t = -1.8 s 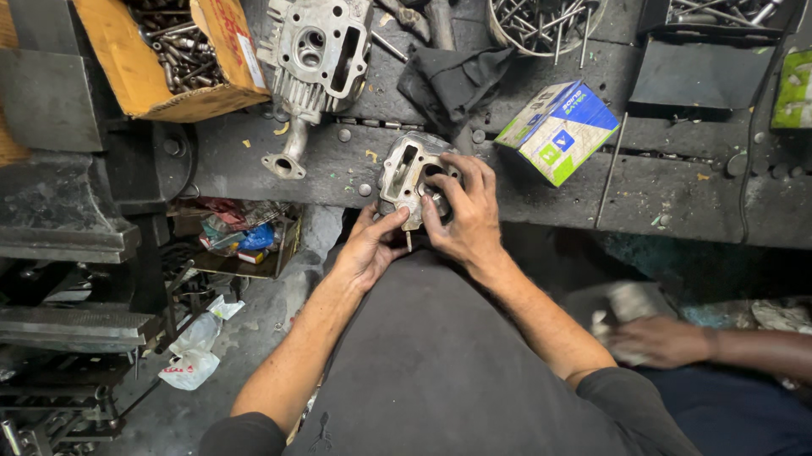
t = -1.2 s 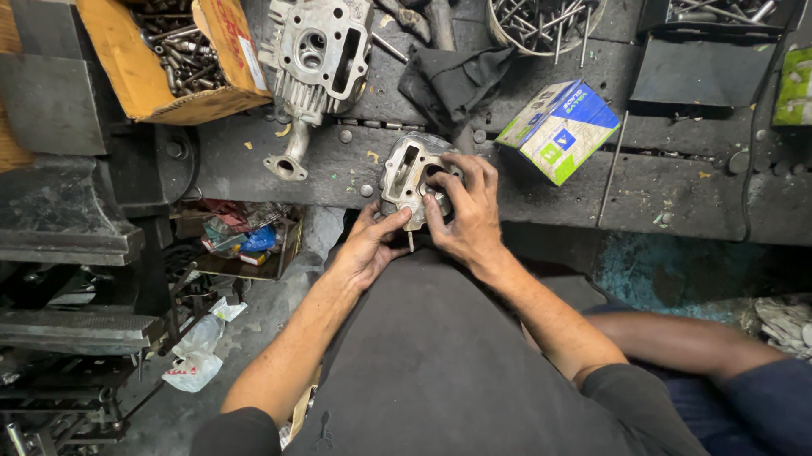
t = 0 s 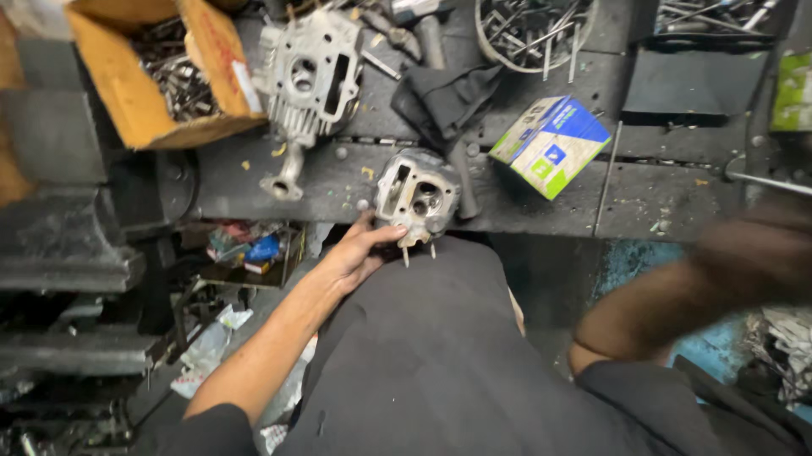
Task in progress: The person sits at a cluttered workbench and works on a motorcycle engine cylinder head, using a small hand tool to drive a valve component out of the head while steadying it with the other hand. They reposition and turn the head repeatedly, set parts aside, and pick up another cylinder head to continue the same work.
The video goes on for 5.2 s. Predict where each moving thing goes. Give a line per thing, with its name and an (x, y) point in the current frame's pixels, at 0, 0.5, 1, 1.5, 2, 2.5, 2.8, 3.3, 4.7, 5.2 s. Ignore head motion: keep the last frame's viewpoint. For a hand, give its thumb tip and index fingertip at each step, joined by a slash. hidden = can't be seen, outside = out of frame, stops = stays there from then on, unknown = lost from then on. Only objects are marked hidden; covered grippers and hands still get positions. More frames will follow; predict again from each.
small cylinder head with studs: (416, 196) (407, 204) (408, 206) (409, 198) (412, 190) (413, 189) (419, 185) (420, 185) (693, 255) (782, 184)
engine valve: hidden (421, 210) (424, 207) (419, 210) (423, 204) (428, 197) (434, 180) (445, 148) hidden hidden
left hand: (401, 231)/(399, 205) (398, 240)/(393, 212) (397, 241)/(390, 212) (400, 232)/(384, 207) (403, 220)/(390, 197) (406, 218)/(397, 196) (406, 211)/(403, 190) (402, 216)/(381, 194) (612, 359)/(682, 337) (533, 265)/(542, 252)

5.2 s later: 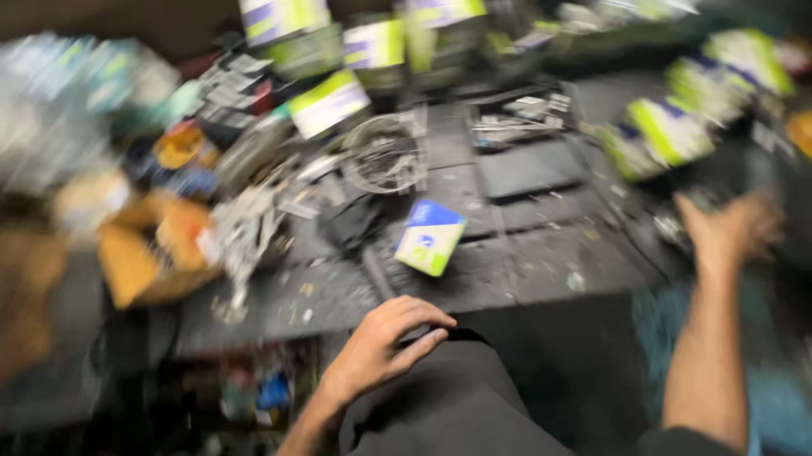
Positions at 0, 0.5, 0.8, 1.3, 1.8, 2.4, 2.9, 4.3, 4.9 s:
small cylinder head with studs: (695, 223) (705, 225) (713, 227) stops
finned cylinder head with intake pipe: (247, 228) (247, 228) (270, 227) (310, 230) (331, 302) (323, 313) (322, 304) (271, 430) outside
black rag: (349, 222) (349, 222) (349, 222) (349, 222) (349, 222) (366, 225) (333, 228) (330, 184) (330, 184)
left hand: (440, 338)/(446, 326) (335, 304)/(322, 284) (297, 260)/(236, 251) (330, 275)/(292, 251) (325, 355)/(318, 317) (339, 356)/(309, 343) (328, 343)/(303, 332) outside/(326, 411) outside
right hand: (679, 197)/(772, 188) (667, 193)/(674, 181) (413, 277)/(416, 257) (357, 294)/(347, 267) (384, 276)/(385, 250) (387, 256)/(382, 210) (352, 222)/(348, 206) (327, 314)/(321, 313) outside

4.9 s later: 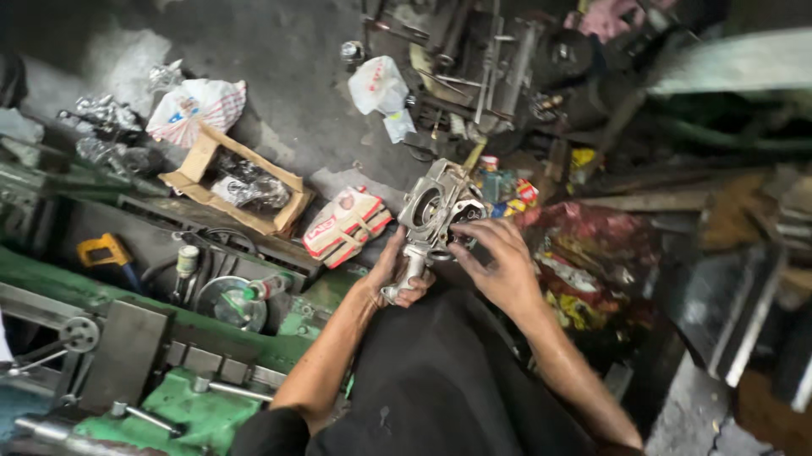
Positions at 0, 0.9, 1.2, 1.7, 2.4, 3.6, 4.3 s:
finned cylinder head with intake pipe: (440, 210) (427, 194) (463, 220) (490, 270) (589, 417) outside outside
left hand: (398, 222)/(415, 278) (413, 215)/(431, 231) (449, 231)/(457, 257) (445, 262)/(433, 301) (517, 343)/(513, 408) (605, 371)/(561, 374) (592, 380)/(556, 370)
right hand: (455, 250)/(459, 232) (460, 222)/(465, 216) (483, 249)/(488, 249) (519, 313)/(515, 312) (564, 428)/(571, 421) outside outside

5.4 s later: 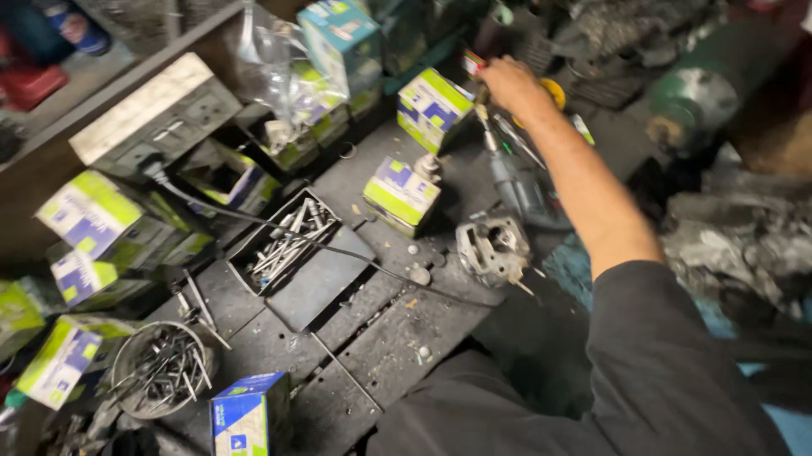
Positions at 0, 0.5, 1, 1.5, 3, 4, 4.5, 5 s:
thin metal hand tool: (476, 62) (392, 200) (287, 371) outside outside outside outside outside
left hand: (343, 393)/(355, 405) outside outside outside outside outside outside outside
right hand: (484, 82)/(469, 72) (491, 39)/(498, 41) (354, 184)/(354, 172) outside outside outside outside outside

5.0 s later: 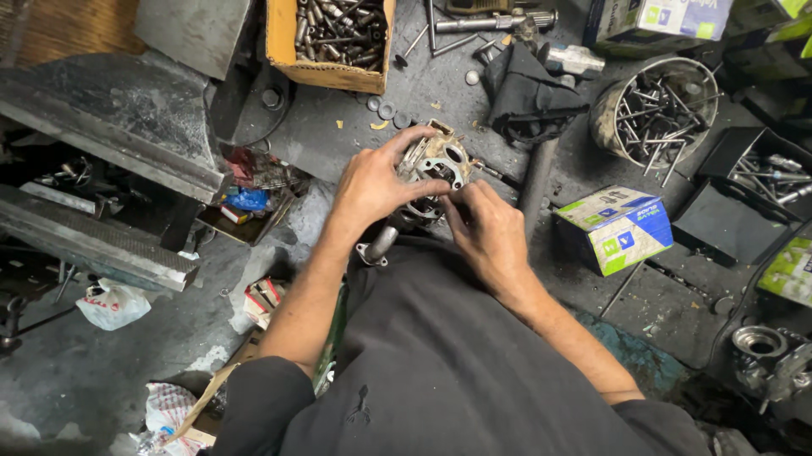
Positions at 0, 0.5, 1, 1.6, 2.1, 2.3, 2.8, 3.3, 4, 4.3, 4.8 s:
finned cylinder head with intake pipe: (431, 171) (429, 171) (431, 170) (428, 168) (428, 167) (428, 166) (405, 171) (387, 159) (398, 161) stops
thin metal hand tool: (454, 199) (454, 196) (453, 191) (456, 195) (475, 184) (477, 185) (484, 194) (465, 196) (451, 216) (456, 221) (455, 213)
left hand: (449, 186)/(429, 136) (453, 186)/(429, 131) (453, 184)/(430, 130) (454, 184)/(433, 121) (463, 169)/(420, 128) (465, 165)/(416, 131) (419, 171)/(389, 134) (396, 158)/(359, 119) (435, 217)/(399, 145) (443, 220)/(401, 144) (445, 209)/(412, 144)
right hand: (445, 200)/(458, 196) (448, 200)/(460, 196) (449, 200)/(460, 195) (448, 198)/(461, 196) (461, 183)/(477, 188) (465, 182)/(478, 185) (479, 212)/(487, 196) (444, 205)/(445, 177) (441, 223)/(443, 211) (447, 225)/(447, 213) (450, 215)/(452, 208)

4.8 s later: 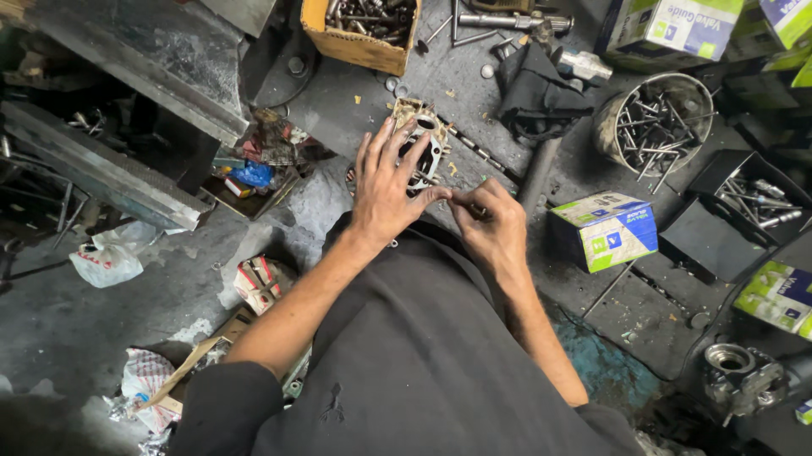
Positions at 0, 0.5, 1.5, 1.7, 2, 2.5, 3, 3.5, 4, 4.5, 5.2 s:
thin metal hand tool: (459, 200) (460, 200) (457, 207) (459, 205) (461, 203) (465, 200) (470, 192) (475, 179) (477, 175) (474, 161) (478, 171)
left hand: (451, 195)/(426, 129) (447, 194)/(430, 129) (444, 202)/(432, 132) (446, 202)/(432, 132) (449, 195)/(435, 129) (451, 192)/(439, 128) (460, 186)/(432, 115) (462, 174)/(427, 118) (465, 170)/(429, 125) (462, 155)/(426, 122) (464, 164)/(426, 118)
right hand: (454, 202)/(457, 195) (452, 200)/(456, 195) (447, 212)/(450, 204) (449, 211)/(453, 202) (452, 204)/(456, 200) (459, 202)/(461, 196) (462, 200)/(464, 190) (465, 185)/(470, 176) (465, 183)/(473, 176) (465, 166)/(476, 166) (463, 177)/(471, 172)

